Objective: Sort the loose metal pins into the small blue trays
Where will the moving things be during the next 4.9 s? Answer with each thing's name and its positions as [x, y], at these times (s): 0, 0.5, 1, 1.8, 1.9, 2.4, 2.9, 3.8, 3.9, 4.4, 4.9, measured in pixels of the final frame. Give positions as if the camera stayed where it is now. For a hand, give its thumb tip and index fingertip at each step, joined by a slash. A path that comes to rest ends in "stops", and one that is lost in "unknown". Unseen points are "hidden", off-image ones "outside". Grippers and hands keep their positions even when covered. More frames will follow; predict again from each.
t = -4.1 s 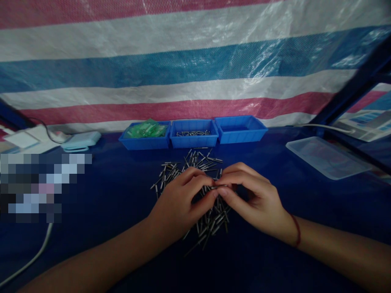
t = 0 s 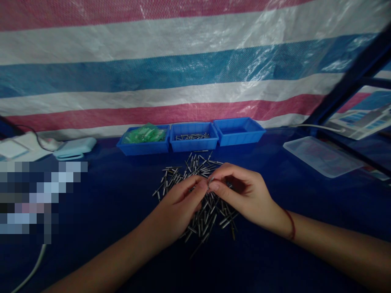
small metal pin: [210, 182] [211, 180] [210, 181] [210, 161] [213, 143] [226, 159] [220, 159] [205, 158] [197, 165] [204, 176] [205, 181]
left hand: [212, 182]/[208, 198] [214, 185]/[217, 193] [207, 186]/[206, 186] [197, 180]/[196, 164] [189, 173]/[190, 160] [189, 177]/[192, 178] [194, 182]/[196, 185] [199, 185]/[201, 173] [199, 181]/[198, 168] [203, 180]/[203, 179] [204, 185]/[207, 181]
right hand: [210, 185]/[211, 184] [212, 184]/[212, 185] [214, 183]/[211, 182] [214, 165]/[212, 166] [215, 144]/[213, 149] [235, 158]/[226, 155] [227, 162]/[212, 160] [208, 161]/[203, 161] [200, 165]/[196, 164] [204, 182]/[199, 183] [207, 182]/[204, 190]

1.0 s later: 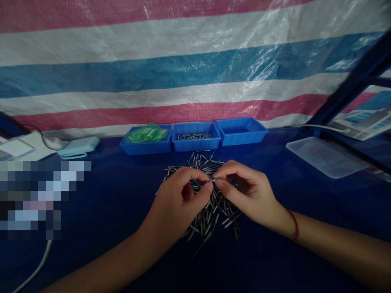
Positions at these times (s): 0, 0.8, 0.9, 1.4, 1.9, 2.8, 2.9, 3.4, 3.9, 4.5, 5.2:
small metal pin: [213, 181] [213, 161] [216, 143] [229, 158] [222, 158] [207, 158] [200, 164] [206, 175] [208, 181] [213, 180] [201, 118]
left hand: [210, 185]/[209, 185] [199, 179]/[199, 163] [192, 172]/[193, 159] [192, 176]/[194, 177] [196, 181]/[198, 184] [202, 184]/[203, 172] [202, 180]/[200, 168] [205, 179]/[206, 178] [207, 184]/[210, 181] [207, 182]/[212, 183] [203, 184]/[210, 168]
right hand: [217, 183]/[214, 181] [217, 164]/[214, 166] [217, 143]/[216, 148] [238, 158]/[229, 155] [230, 162]/[214, 160] [211, 160]/[206, 161] [203, 165]/[199, 164] [207, 181]/[202, 182] [210, 181]/[207, 189] [215, 188]/[212, 181] [204, 123]/[201, 123]

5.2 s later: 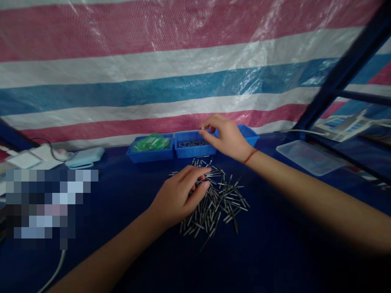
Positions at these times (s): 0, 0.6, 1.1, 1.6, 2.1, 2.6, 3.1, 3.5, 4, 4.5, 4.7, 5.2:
small metal pin: hidden hidden hidden hidden hidden hidden hidden hidden [220, 173] [201, 182] [206, 185] [206, 189]
left hand: [206, 185]/[211, 171] [220, 181]/[226, 180] [227, 184]/[227, 184] [221, 176]/[221, 181] [227, 185]/[227, 186] [218, 178]/[216, 181] [221, 178]/[219, 180] [219, 179]/[215, 180] [217, 174]/[217, 177] [204, 185]/[205, 185] [204, 189]/[206, 190] [205, 194]/[206, 195]
right hand: [204, 133]/[201, 133] [239, 157]/[234, 156] [240, 159]/[234, 156] [239, 161]/[234, 152] [238, 162]/[234, 152] [236, 164]/[230, 161] [233, 167]/[226, 164] [233, 168]/[226, 166] [232, 172]/[226, 172] [204, 186]/[202, 184] [206, 189]/[202, 185] [210, 194]/[207, 190]

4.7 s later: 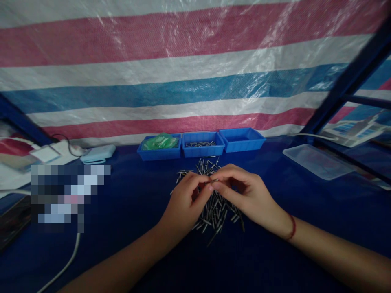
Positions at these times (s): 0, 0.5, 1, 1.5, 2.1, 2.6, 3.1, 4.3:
small metal pin: [213, 181] [213, 185] [214, 188] [205, 138] hidden hidden hidden hidden
left hand: [210, 186]/[213, 186] [212, 190]/[213, 190] [215, 191]/[214, 192] [176, 161]/[179, 155] [175, 178]/[181, 178] [193, 189]/[203, 183] [198, 190]/[197, 192] [195, 194]/[199, 192]
right hand: [213, 185]/[209, 181] [217, 189]/[214, 185] [219, 192]/[213, 197] [209, 139]/[208, 140] [236, 164]/[233, 163] [233, 168]/[229, 168] [232, 170]/[227, 170] [232, 172]/[226, 172]

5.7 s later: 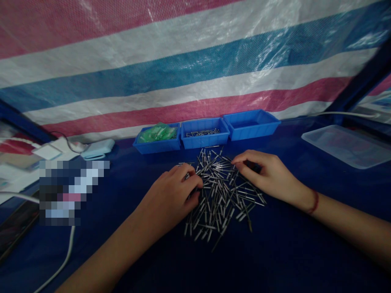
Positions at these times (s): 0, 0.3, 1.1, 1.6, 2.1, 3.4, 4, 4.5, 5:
left hand: [195, 192]/[200, 190] [203, 196]/[199, 196] [196, 181]/[198, 184] [220, 187]/[224, 184] [220, 186]/[223, 183] [183, 163]/[187, 162] [205, 183]/[212, 176] [206, 190]/[215, 182] [186, 175]/[188, 168]
right hand: [238, 165]/[231, 166] [238, 164]/[232, 166] [237, 167]/[231, 169] [229, 185]/[224, 185] [230, 188]/[226, 187] [226, 120]/[227, 128] [242, 146]/[240, 150] stops

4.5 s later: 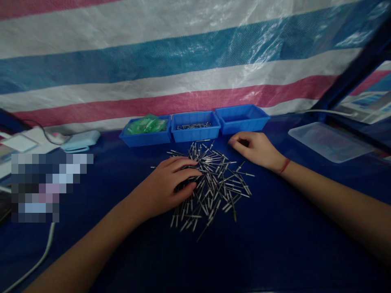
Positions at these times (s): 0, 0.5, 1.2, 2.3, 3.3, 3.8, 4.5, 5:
pile of metal pins: [206, 184] [206, 184] [206, 184] [198, 187] [196, 188] [201, 185] [205, 184] [204, 174]
left hand: [194, 183]/[203, 175] [174, 168]/[177, 161] [157, 160]/[164, 158] [165, 165]/[173, 155] [169, 163]/[176, 161] [171, 165]/[176, 155] [193, 227]/[177, 176] [203, 199]/[194, 153]
right hand: [232, 143]/[229, 147] [232, 143]/[230, 147] [231, 144]/[230, 149] [208, 191]/[195, 162] [220, 162]/[211, 163] [222, 158]/[215, 160] [244, 194]/[235, 154] [210, 181]/[208, 145]

